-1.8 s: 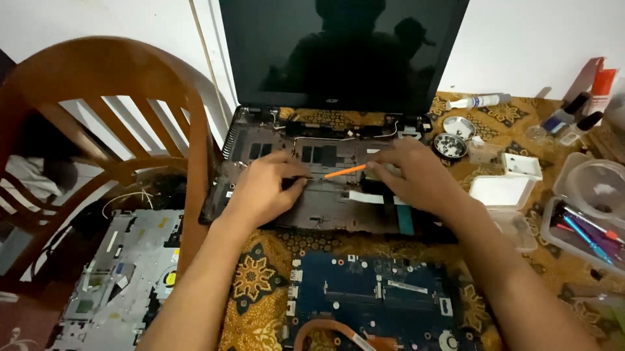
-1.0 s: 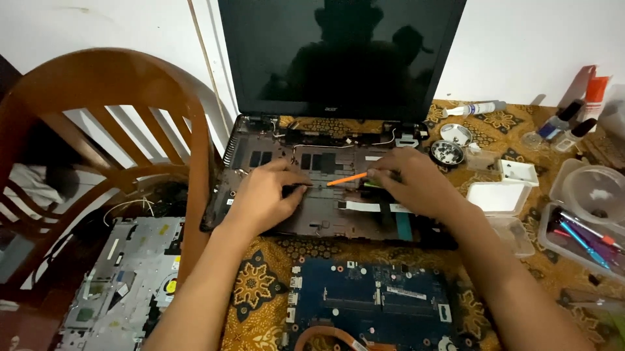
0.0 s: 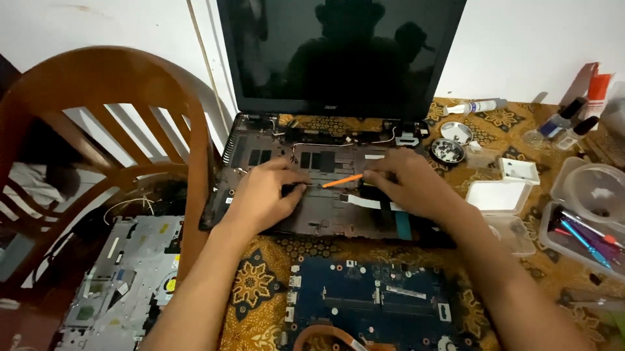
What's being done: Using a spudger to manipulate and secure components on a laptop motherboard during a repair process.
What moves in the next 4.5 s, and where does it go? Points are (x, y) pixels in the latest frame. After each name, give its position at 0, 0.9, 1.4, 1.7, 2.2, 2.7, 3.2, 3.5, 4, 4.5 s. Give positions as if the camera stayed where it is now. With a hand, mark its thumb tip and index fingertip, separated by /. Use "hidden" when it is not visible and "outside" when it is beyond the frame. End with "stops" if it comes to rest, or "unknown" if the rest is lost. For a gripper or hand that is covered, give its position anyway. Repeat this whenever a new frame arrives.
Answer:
orange plastic spudger: (359, 176) (360, 174) (361, 173) (359, 176) (368, 155) (428, 227) (461, 253) (469, 262) (460, 251) (402, 292)
thin metal tweezers: (297, 185) (297, 184) (297, 183) (297, 185) (297, 183) (284, 174) (291, 175) (293, 174) (296, 174) (280, 311)
left hand: (302, 187)/(307, 181) (302, 185)/(306, 180) (302, 186)/(307, 181) (301, 186)/(307, 181) (301, 186)/(307, 183) (290, 175)/(292, 167) (296, 180)/(293, 175) (296, 180)/(293, 172) (299, 178)/(294, 175) (274, 316)/(297, 303)
right hand: (364, 175)/(362, 172) (368, 173)/(364, 170) (368, 173)/(364, 171) (366, 174)/(361, 173) (377, 154)/(369, 158) (441, 231)/(438, 225) (476, 216)/(474, 252) (481, 215)/(474, 244) (470, 220)/(459, 258) (392, 287)/(374, 299)

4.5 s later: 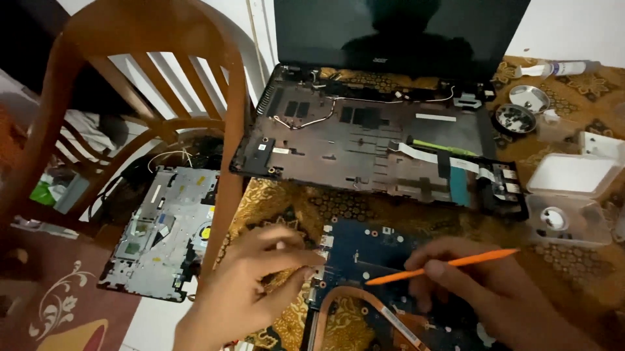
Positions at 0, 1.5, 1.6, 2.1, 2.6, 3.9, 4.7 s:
orange plastic spudger: (441, 267) (418, 271) (417, 271) (410, 272) (408, 272) (410, 271) (414, 269)
left hand: (305, 271)/(331, 261) (312, 269)/(322, 269) (313, 270)/(323, 268) (311, 272)/(321, 266) (309, 272)/(319, 266) (305, 271)/(313, 267) (306, 272)/(314, 266)
right hand: (431, 261)/(409, 270) (398, 267)/(381, 276) (396, 267)/(384, 280) (391, 272)/(377, 276) (389, 272)/(375, 273) (393, 270)/(378, 274) (395, 265)/(381, 275)

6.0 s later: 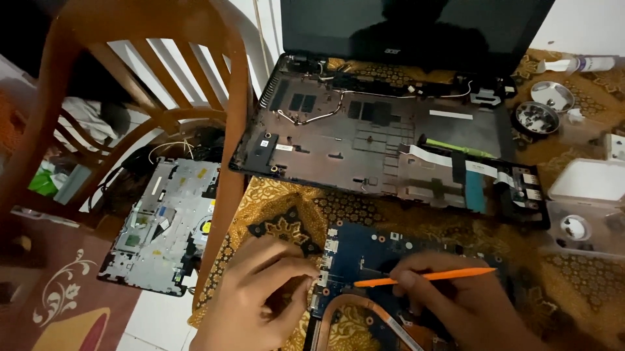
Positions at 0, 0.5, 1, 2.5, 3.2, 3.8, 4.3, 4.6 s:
orange plastic spudger: (425, 277) (431, 277) (431, 279) (433, 279) (428, 281) (421, 280) (402, 312) (395, 316)
thin metal tweezers: (314, 276) (315, 276) (314, 276) (315, 279) (317, 279) (314, 279) (278, 300) (279, 301)
left hand: (308, 278)/(317, 274) (308, 279)/(318, 271) (308, 278)/(318, 272) (311, 282)/(318, 276) (311, 280)/(320, 276) (311, 280)/(318, 279) (276, 294)/(287, 296) (271, 298)/(285, 293)
right hand: (404, 270)/(391, 285) (406, 270)/(394, 288) (405, 272)/(396, 291) (407, 270)/(398, 290) (404, 274)/(391, 285) (402, 275)/(384, 277) (385, 307)/(363, 306) (387, 311)/(360, 294)

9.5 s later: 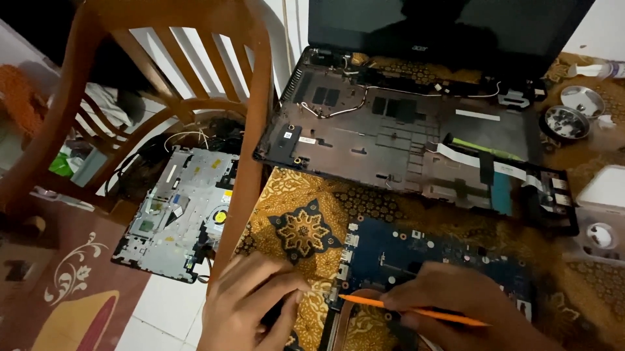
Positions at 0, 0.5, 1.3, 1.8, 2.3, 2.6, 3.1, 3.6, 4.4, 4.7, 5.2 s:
orange plastic spudger: (414, 310) (414, 310) (416, 308) (414, 309) (417, 307) (419, 306) (415, 310) (416, 308) (415, 309) (426, 296) (428, 294)
thin metal tweezers: (304, 291) (303, 289) (301, 290) (303, 289) (302, 289) (301, 289) (301, 289) (302, 289) (302, 289) (302, 279) (318, 267)
left hand: (295, 285)/(309, 288) (294, 282)/(308, 289) (293, 282)/(305, 288) (296, 281)/(307, 290) (297, 281)/(307, 290) (294, 279)/(305, 289) (293, 279)/(305, 289) (295, 278)/(306, 290) (295, 279)/(306, 291) (294, 275)/(305, 273) (313, 265)/(321, 265)
right hand: (407, 308)/(384, 286) (410, 310)/(386, 280) (409, 308)/(389, 276) (410, 307)/(387, 277) (413, 308)/(391, 277) (411, 305)/(387, 278) (406, 308)/(384, 279) (408, 309)/(388, 279) (409, 310)/(388, 281) (416, 296)/(391, 277) (419, 295)/(396, 277)

